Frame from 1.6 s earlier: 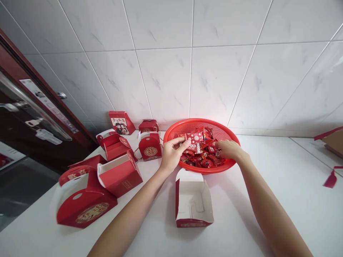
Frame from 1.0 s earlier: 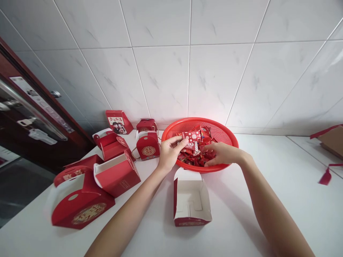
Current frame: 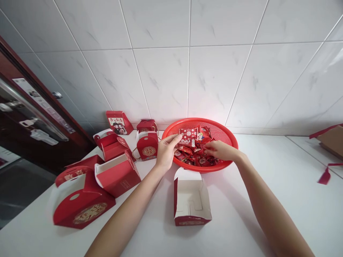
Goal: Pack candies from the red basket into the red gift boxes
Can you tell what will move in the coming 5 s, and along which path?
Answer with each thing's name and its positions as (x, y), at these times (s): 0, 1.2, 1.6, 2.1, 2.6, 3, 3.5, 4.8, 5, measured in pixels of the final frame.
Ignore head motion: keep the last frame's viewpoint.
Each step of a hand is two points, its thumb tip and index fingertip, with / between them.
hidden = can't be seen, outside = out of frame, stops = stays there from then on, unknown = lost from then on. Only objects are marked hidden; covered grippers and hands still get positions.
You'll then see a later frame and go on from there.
red candy packet with white dots: (188, 134) (175, 132) (175, 132) (176, 133) (177, 134) (183, 137) (192, 144) (185, 174) (181, 185)
red and gold snack packet with wedding couple: hidden hidden hidden hidden hidden (205, 135) (218, 132) (196, 203) (203, 202)
left hand: (184, 135)/(181, 136) (172, 131)/(170, 133) (171, 131)/(169, 133) (173, 132)/(169, 135) (174, 131)/(171, 135) (180, 133)/(177, 135) (189, 140)/(189, 138) (191, 164)/(192, 169) (183, 170)/(184, 177)
right hand: (204, 151)/(210, 154) (206, 137)/(207, 137) (205, 135)/(216, 139) (201, 154)/(205, 155) (191, 145)/(189, 149) (210, 136)/(212, 131) (221, 132)/(221, 128) (203, 188)/(208, 181) (207, 185)/(208, 179)

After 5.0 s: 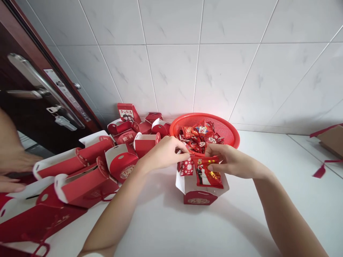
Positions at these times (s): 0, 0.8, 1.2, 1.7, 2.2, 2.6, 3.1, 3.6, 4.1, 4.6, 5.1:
red candy packet with white dots: (186, 167) (182, 173) (184, 174) (185, 177) (194, 169) (205, 151) (205, 154) (204, 155) (189, 145) (205, 157) (216, 163)
red candy packet with checkered edges: hidden hidden hidden hidden hidden (195, 159) (191, 147) (190, 147) (178, 143) (191, 152) (200, 149)
red and gold snack packet with wedding couple: (208, 173) (200, 185) (201, 184) (205, 185) (209, 186) stops
small orange-red candy packet: hidden hidden hidden hidden hidden hidden (207, 143) (208, 135) hidden hidden hidden
left hand: (189, 155)/(190, 161) (183, 163)/(183, 171) (185, 163)/(184, 172) (184, 166)/(185, 175) (194, 160)/(195, 164) (205, 150)/(204, 150) (205, 145)/(205, 141) (202, 143)/(201, 142) (190, 134)/(186, 134) (205, 147)/(203, 147) (201, 141)/(200, 141)
right hand: (210, 167)/(211, 162) (210, 181)/(204, 187) (214, 181)/(211, 190) (205, 190)/(205, 197) unknown

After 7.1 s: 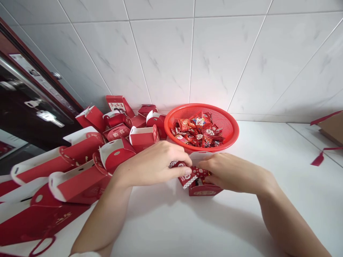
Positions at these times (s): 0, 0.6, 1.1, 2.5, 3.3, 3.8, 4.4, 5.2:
red square gift box with slotted flaps: (205, 182) (205, 182) (209, 197) (206, 192) (208, 188) (207, 190) (202, 190) (202, 188)
red candy packet with checkered edges: (185, 176) (216, 146) (209, 190) (200, 187) (203, 186) (203, 186) hidden hidden
left hand: (190, 168)/(192, 174) (204, 164)/(197, 162) (204, 216)/(197, 187) (203, 208)/(191, 183) (205, 204)/(194, 176) (202, 183)/(202, 163) (207, 180)/(200, 165) (199, 182)/(194, 176)
right hand: (210, 173)/(203, 177) (214, 148)/(211, 152) (222, 180)/(223, 192) (209, 188)/(215, 197) (220, 172)/(214, 175) unknown

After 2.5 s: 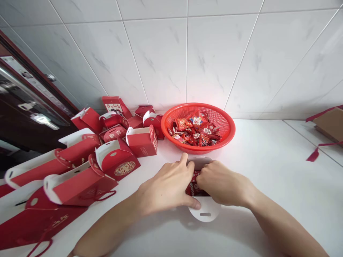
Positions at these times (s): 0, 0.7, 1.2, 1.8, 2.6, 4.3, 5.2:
red square gift box with slotted flaps: (203, 191) (203, 186) (202, 185) (198, 183) (198, 182) (280, 156) (332, 177)
left hand: (199, 206)/(189, 182) (201, 202)/(191, 175) (198, 181)/(198, 162) (204, 179)/(197, 164) (196, 181)/(191, 175) (185, 170)/(190, 157) (123, 140)/(124, 137)
right hand: (206, 187)/(212, 195) (216, 170)/(210, 173) unknown

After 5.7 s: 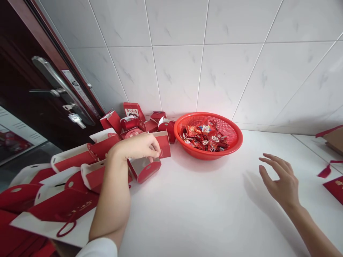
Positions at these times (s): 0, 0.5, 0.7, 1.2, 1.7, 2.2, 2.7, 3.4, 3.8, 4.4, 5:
red gift box with rounded flaps and gold emblem: (145, 166) (199, 189) (201, 189) (196, 186) (202, 179) (202, 184) (200, 179) stops
red candy packet with white and blue print: (205, 128) (205, 128) (205, 128) (205, 128) (205, 128) (205, 128) (205, 128) (205, 128) (200, 130) stops
left hand: (158, 156)/(158, 161) (197, 179)/(221, 176) (201, 172)/(222, 170) (197, 197)/(203, 174) unknown
right hand: (260, 165)/(256, 160) (221, 182)/(218, 170) (218, 183)/(216, 165) (201, 195)/(199, 185) (219, 176)/(215, 176) (215, 183)/(205, 164) (216, 173)/(208, 161) (203, 125)/(204, 124) (207, 131)/(210, 126) (214, 142)/(214, 138) (214, 123)/(218, 127)

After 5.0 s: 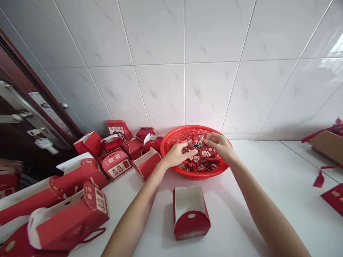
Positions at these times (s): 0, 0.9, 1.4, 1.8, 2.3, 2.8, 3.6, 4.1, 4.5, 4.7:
red candy packet with black label: (197, 143) (194, 142) (189, 138) (189, 138) (188, 139) (189, 140) (186, 138) stops
red candy packet with white heart label: hidden hidden hidden hidden (205, 135) (197, 142) (196, 139) stops
left hand: (196, 150)/(195, 148) (196, 140)/(196, 143) (192, 138)/(191, 142) (192, 138)/(190, 142) (190, 138)/(188, 141) (197, 145)/(193, 140) (193, 141)/(190, 136) stops
right hand: (202, 140)/(207, 143) (199, 153)/(198, 152) (197, 162)/(194, 162) (197, 158)/(192, 156) (207, 138)/(208, 135) (195, 144)/(197, 141) (205, 159)/(202, 154) (204, 154)/(197, 153) (202, 161)/(197, 160) (201, 156)/(200, 157)

